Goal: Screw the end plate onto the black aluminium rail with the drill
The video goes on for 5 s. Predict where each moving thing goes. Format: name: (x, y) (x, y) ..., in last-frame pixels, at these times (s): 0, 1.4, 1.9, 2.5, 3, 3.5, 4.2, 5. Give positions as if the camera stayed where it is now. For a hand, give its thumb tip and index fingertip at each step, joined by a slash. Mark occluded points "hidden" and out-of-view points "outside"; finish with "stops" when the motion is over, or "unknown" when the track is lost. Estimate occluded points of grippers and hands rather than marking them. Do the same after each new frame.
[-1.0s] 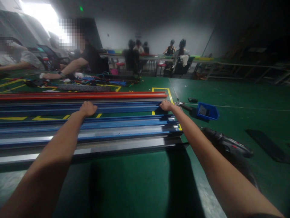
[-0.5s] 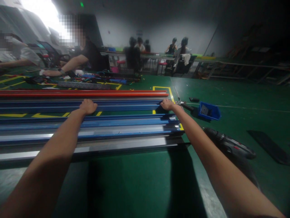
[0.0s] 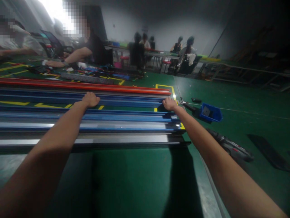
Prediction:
blue aluminium rail: (101, 101) (89, 106) stops
blue aluminium rail: (98, 116) (88, 114) (89, 114) (90, 113) (92, 111) (93, 111) (94, 110) (96, 108)
left hand: (102, 98)/(94, 95) (89, 111)/(86, 111) (89, 109)/(86, 110) (93, 110)/(87, 109) (90, 105)/(89, 105) (91, 104)/(90, 103) (91, 103)/(94, 98) (94, 102)/(91, 100)
right hand: (163, 101)/(165, 102) (171, 112)/(169, 113) (170, 111)/(169, 108) (169, 109)/(170, 102) (169, 108)/(170, 101) (168, 108)/(169, 101) (168, 107)/(169, 102) (169, 106)/(169, 104)

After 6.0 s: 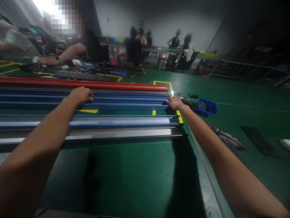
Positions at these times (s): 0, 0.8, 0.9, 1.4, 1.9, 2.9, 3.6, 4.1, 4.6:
blue aluminium rail: (97, 104) (94, 105) (94, 104) (88, 106) stops
blue aluminium rail: (92, 122) (92, 122) (92, 122) (92, 122) (77, 124) (81, 120) (84, 118) (84, 116) (86, 115)
left hand: (95, 99)/(91, 98) (96, 98)/(92, 98) (94, 98)/(91, 98) (94, 100)/(91, 94) (86, 116)/(85, 116) (86, 112)/(83, 114) (87, 110)/(85, 111) (86, 108)/(88, 104) (88, 108)/(90, 103)
right hand: (166, 100)/(169, 100) (166, 100)/(168, 99) (166, 100)/(169, 99) (164, 106)/(168, 100) (173, 117)/(174, 116) (165, 111)/(166, 103) (164, 107)/(164, 100) stops

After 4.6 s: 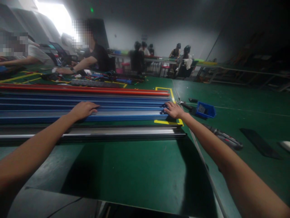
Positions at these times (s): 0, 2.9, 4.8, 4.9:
blue aluminium rail: (97, 115) (109, 112) stops
black aluminium rail: (90, 134) (91, 143) (106, 133) (101, 136)
left hand: (97, 110)/(99, 106) (129, 144)/(130, 130) (147, 142)/(143, 128) (147, 146)/(143, 131)
right hand: (164, 109)/(165, 103) (175, 202)/(153, 170) unknown

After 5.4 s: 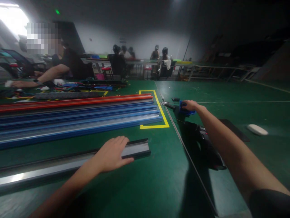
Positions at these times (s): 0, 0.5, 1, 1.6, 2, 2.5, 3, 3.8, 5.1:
black aluminium rail: (69, 166) (69, 166) (69, 166) (69, 166) (69, 166) (69, 166) (69, 166) (69, 166) (75, 167)
small black end plate: hidden (186, 105) (189, 106) (188, 106) (186, 102) (157, 130) (158, 132) (156, 136) (157, 138)
right hand: (182, 108)/(182, 103) (187, 104)/(186, 104) (192, 105)/(193, 105) (191, 106)/(192, 105) (189, 102)/(189, 103) (159, 130)/(159, 131) (161, 133)/(163, 135) (164, 137)/(162, 133) (163, 132)/(163, 132)

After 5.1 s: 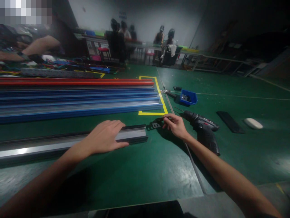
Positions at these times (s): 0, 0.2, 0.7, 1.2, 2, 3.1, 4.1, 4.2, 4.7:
black aluminium rail: (67, 145) (63, 141) (62, 140) (66, 139) (67, 141) (72, 134) stops
small black end plate: (156, 125) (155, 130) (141, 130) (141, 131) (141, 131) (144, 132) stops
left hand: (128, 141)/(124, 127) (123, 137)/(120, 124) (123, 142)/(119, 130) (122, 142)/(119, 131) (122, 141)/(120, 129) (146, 129)/(145, 130) (147, 129)/(145, 130) (146, 128)/(145, 129) (146, 127)/(144, 130)
right hand: (163, 118)/(162, 118) (160, 122)/(159, 123) (144, 126)/(140, 125) (140, 145)/(136, 123) (136, 146)/(136, 122) (188, 95)/(185, 93) (185, 93)/(188, 95) (185, 92)/(188, 94) (154, 133)/(156, 135)

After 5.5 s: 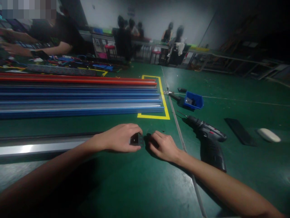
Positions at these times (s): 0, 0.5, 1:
black aluminium rail: (64, 145) (58, 149) (44, 152)
left hand: (139, 146)/(140, 139) (144, 147)/(144, 135) (143, 142)/(146, 134)

